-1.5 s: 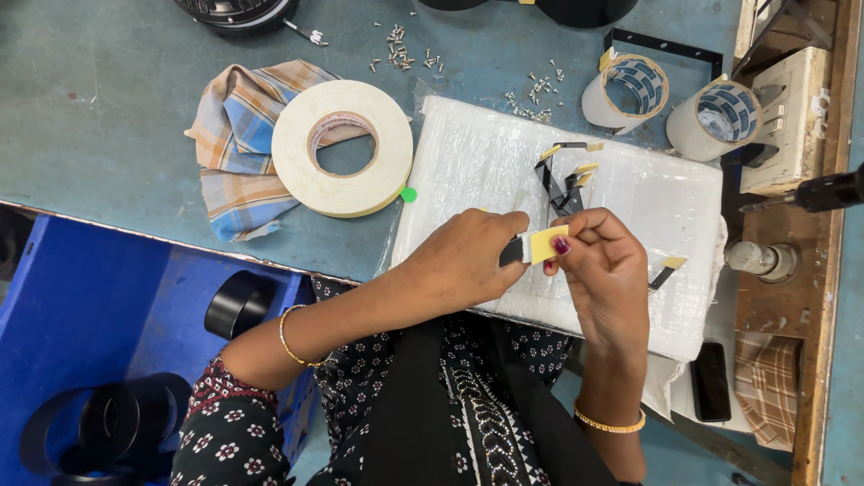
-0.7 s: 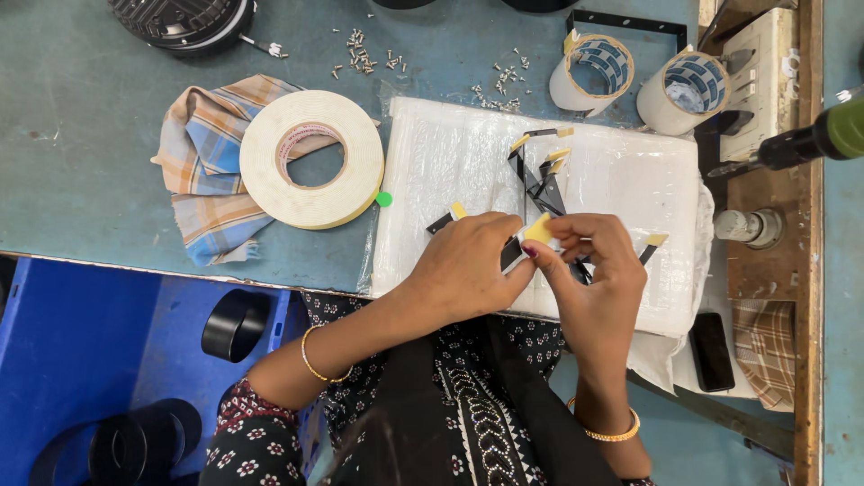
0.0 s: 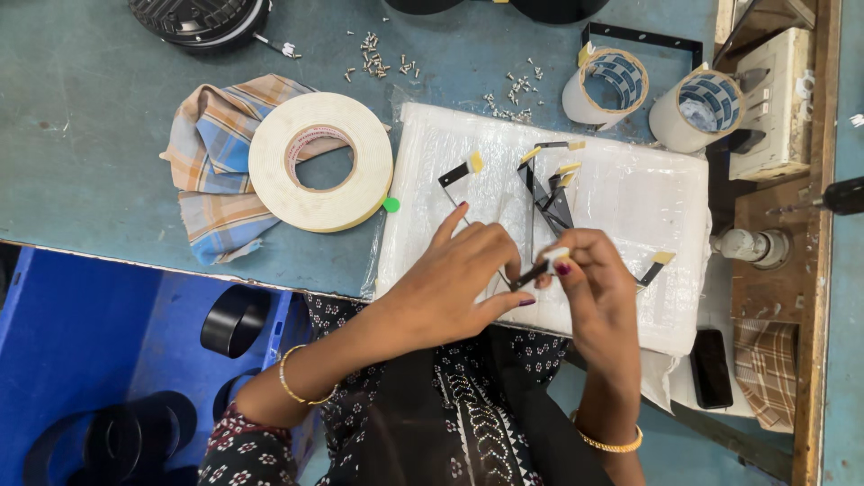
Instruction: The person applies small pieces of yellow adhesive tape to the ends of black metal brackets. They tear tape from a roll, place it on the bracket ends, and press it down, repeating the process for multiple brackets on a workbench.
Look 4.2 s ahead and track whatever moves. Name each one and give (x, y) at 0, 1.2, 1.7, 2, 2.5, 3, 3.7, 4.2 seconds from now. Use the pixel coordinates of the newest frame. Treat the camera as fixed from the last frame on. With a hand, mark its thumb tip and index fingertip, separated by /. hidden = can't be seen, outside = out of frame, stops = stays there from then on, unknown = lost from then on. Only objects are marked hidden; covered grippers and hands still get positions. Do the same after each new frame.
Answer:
black metal bracket: (479, 243) hidden hidden hidden outside hidden hidden hidden
black metal bracket: (591, 244) (591, 244) (591, 244) (583, 249) (547, 226) (486, 298) (485, 298) (489, 329)
yellow tape backing: hidden hidden hidden hidden hidden (508, 274) (500, 277) (531, 282)
right hand: (554, 263)/(548, 254) (575, 470)/(546, 399) (635, 313)/(629, 282) (616, 277)/(616, 263) (571, 295)/(577, 288) (525, 289)/(529, 274) (515, 302)/(517, 289) (545, 280)/(539, 275)

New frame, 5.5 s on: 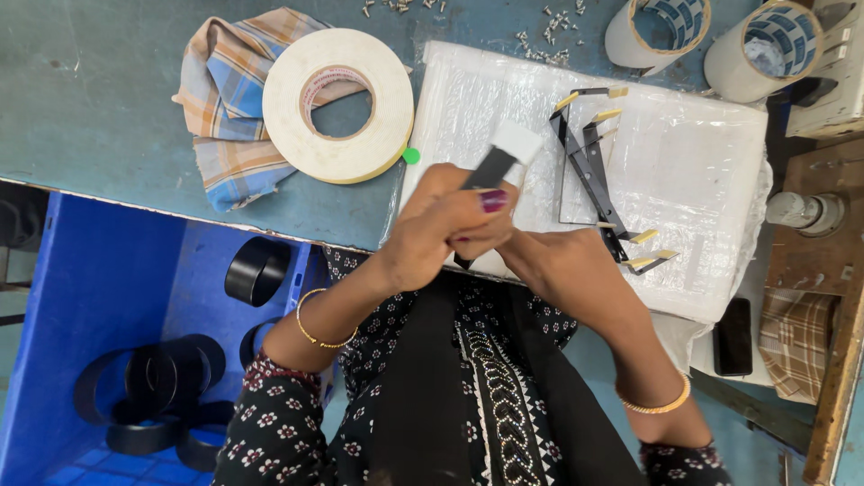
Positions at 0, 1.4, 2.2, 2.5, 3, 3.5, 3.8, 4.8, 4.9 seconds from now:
black metal bracket: (479, 196) (466, 259) (464, 131) (447, 91) (463, 101) stops
black metal bracket: (563, 162) (563, 162) (563, 162) (563, 162) (563, 162) (568, 200) (602, 239) (622, 234) (619, 228)
yellow tape backing: hidden (535, 273) (786, 297) hidden hidden hidden hidden hidden hidden
yellow tape backing: hidden hidden hidden hidden hidden (625, 231) (637, 244) (687, 245) (681, 238)
left hand: (491, 196)/(460, 230) (470, 297)/(439, 309) (498, 209)/(525, 192) (465, 192)/(489, 154) (525, 247)/(554, 203) (596, 243)/(589, 240) (617, 255)/(601, 253) (672, 248)/(643, 242) (668, 240)/(638, 238)
right hand: (507, 255)/(510, 244) (524, 227)/(511, 228) (811, 294)/(798, 304) (698, 302)/(694, 305) (672, 292)/(673, 305) (740, 313)/(750, 312) (624, 266)/(645, 264) (727, 251)/(746, 241) (743, 253)/(762, 238)

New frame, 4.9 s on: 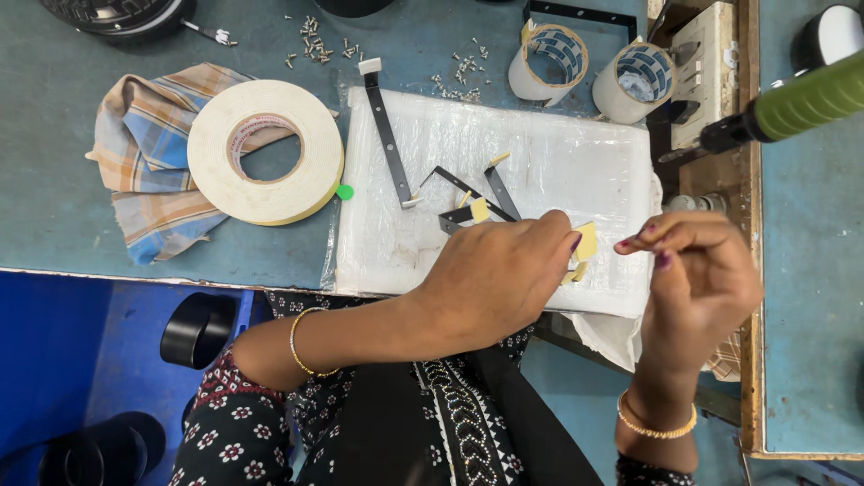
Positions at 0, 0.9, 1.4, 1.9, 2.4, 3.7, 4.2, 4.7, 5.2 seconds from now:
black metal bracket: (533, 239) (543, 263) (482, 213) (513, 201) (534, 200) (547, 211) (528, 233) (483, 224) (461, 219)
yellow tape backing: (585, 242) (557, 216) (593, 251) (549, 258) hidden hidden (597, 236) (588, 230) (578, 222)
left hand: (573, 245)/(551, 246) (547, 253)/(557, 248) (471, 175)/(476, 204) (514, 170)/(508, 193) (540, 186)/(531, 198) (557, 197)/(544, 204) (533, 196)/(520, 211) (461, 180)/(482, 189) (350, 199)/(378, 240)
right hand: (635, 248)/(647, 234) (580, 236)/(567, 222) (607, 232)/(611, 248) (516, 240)/(520, 226) (512, 260)/(522, 264) (505, 268)/(509, 253) (557, 222)/(557, 235) (523, 230)/(521, 230) (599, 190)/(569, 221)

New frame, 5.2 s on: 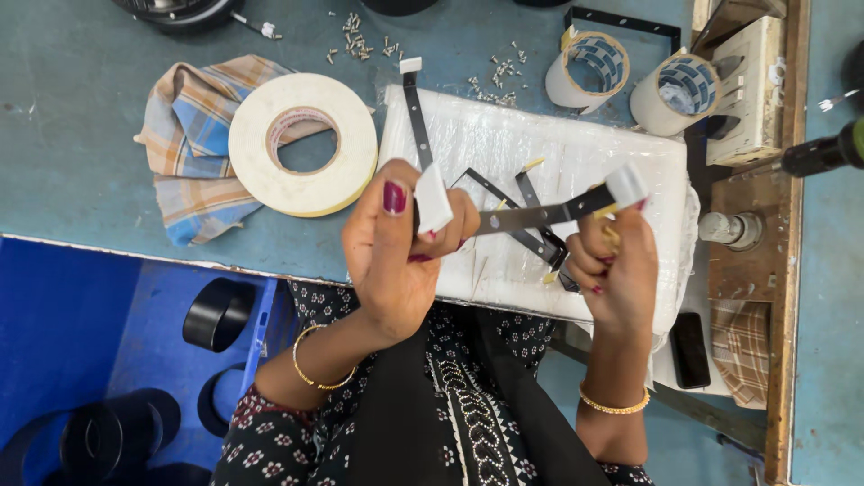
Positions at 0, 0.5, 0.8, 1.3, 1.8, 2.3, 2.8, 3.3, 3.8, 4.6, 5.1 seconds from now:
black metal bracket: (499, 220) (506, 235) (500, 224) (464, 57) (463, 83) (470, 94) stops
black metal bracket: (513, 205) (513, 205) (513, 205) (513, 205) (513, 205) (507, 210) (594, 177) (534, 233) (481, 308) (536, 291) (539, 294)
yellow tape backing: (609, 232) (592, 244) (575, 228) (549, 260) (706, 310) hidden hidden hidden hidden hidden hidden
yellow tape backing: hidden hidden hidden hidden hidden hidden (592, 215) (479, 215) (554, 296) (556, 286) (559, 294)
left hand: (393, 193)/(414, 236) (403, 195)/(420, 232) (394, 173)/(415, 218) (451, 115)/(450, 97) (443, 131)/(458, 111) (532, 266)/(566, 252) (581, 179)/(615, 176) (510, 149)/(533, 137) (527, 286)/(537, 264) (549, 305)/(538, 283) (555, 311)/(542, 287)
right hand: (633, 201)/(599, 231) (612, 205)/(569, 245) (575, 228)/(586, 258) (568, 255)/(558, 283) (708, 313)/(704, 312) (640, 288)/(626, 276) (639, 304)/(627, 292) (631, 278)/(623, 276) (663, 319)/(659, 312) (561, 305)/(567, 293) (571, 297)/(577, 288)

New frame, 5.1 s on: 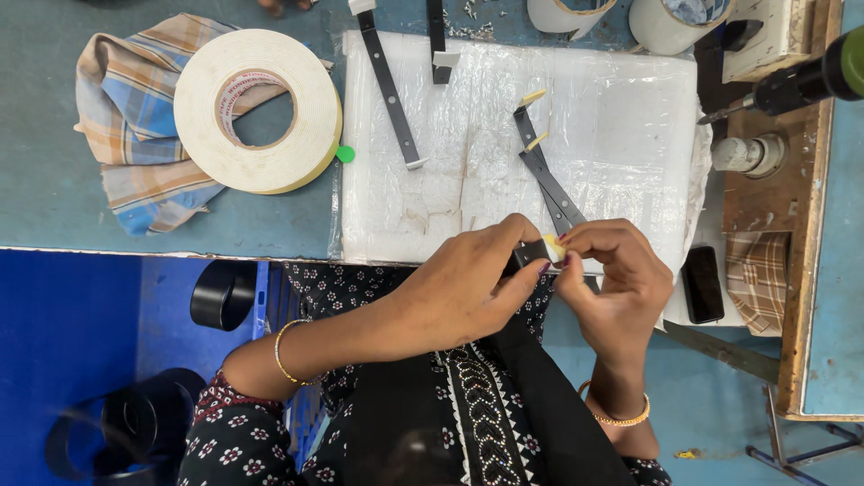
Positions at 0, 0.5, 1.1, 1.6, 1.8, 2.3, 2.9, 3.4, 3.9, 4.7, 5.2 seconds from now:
black metal bracket: (527, 254) (527, 269) (398, 215) (422, 192) (430, 188) (458, 203) (418, 236) (402, 243) (437, 253) (496, 44) (493, 63)
yellow tape backing: (553, 248) (563, 245) (574, 240) hidden hidden hidden (488, 231) (486, 226) (505, 238) (610, 234) (754, 249)
left hand: (546, 270)/(532, 245) (551, 282)/(531, 259) (366, 160)/(381, 189) (426, 138)/(431, 175) (448, 137)/(446, 177) (482, 169)/(474, 204) (400, 221)/(406, 257) (374, 231)/(383, 266) (285, 297)/(329, 309) (507, 129)/(522, 123) (489, 142)/(495, 111)
right hand: (567, 251)/(572, 241) (571, 241)/(569, 236) (577, 228)/(580, 222) (487, 231)/(481, 219) (481, 242)/(478, 233) (486, 248)/(484, 235) (497, 220)/(482, 233) (492, 228)/(485, 238) (485, 230)/(493, 254) (616, 233)/(603, 257) (747, 254)/(750, 254)

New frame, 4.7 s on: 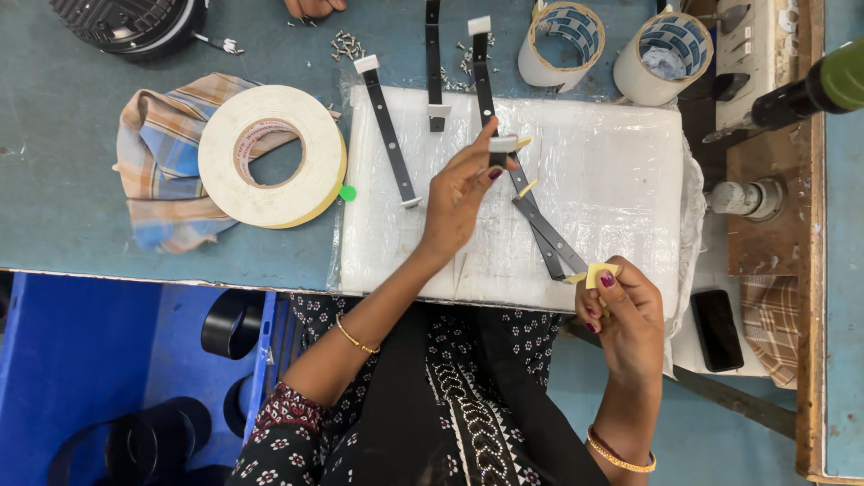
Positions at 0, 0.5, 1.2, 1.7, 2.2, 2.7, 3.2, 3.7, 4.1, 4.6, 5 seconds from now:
black metal bracket: (485, 97) (486, 113) (486, 121) stops
black metal bracket: (555, 243) (555, 243) (555, 243) (562, 252) (565, 320) (461, 309) (452, 297) (462, 312) (463, 312) (375, 273) (384, 252)
yellow tape backing: (601, 275) (754, 295) hidden hidden hidden hidden hidden hidden hidden hidden hidden
yellow tape backing: hidden hidden hidden hidden hidden (479, 288) (465, 280) (488, 296) (490, 287) (512, 299) hidden
left hand: (498, 173)/(513, 168) (484, 185)/(488, 156) (535, 279)/(575, 249) (571, 266)/(592, 236) (595, 385)/(585, 322) (443, 324)/(432, 359) (440, 307)/(426, 346) (447, 323)/(444, 347) (453, 328)/(460, 341) (310, 196)/(327, 253) (327, 173)/(348, 240)
right hand: (606, 275)/(595, 299) (747, 300)/(750, 300) (647, 275)/(641, 282) (621, 300)/(625, 282) (652, 340)/(641, 321) (489, 315)/(507, 302) (478, 296)/(488, 294) (510, 288)/(501, 284) (498, 280)/(493, 287) (518, 285)/(519, 287) (514, 292)/(502, 295)

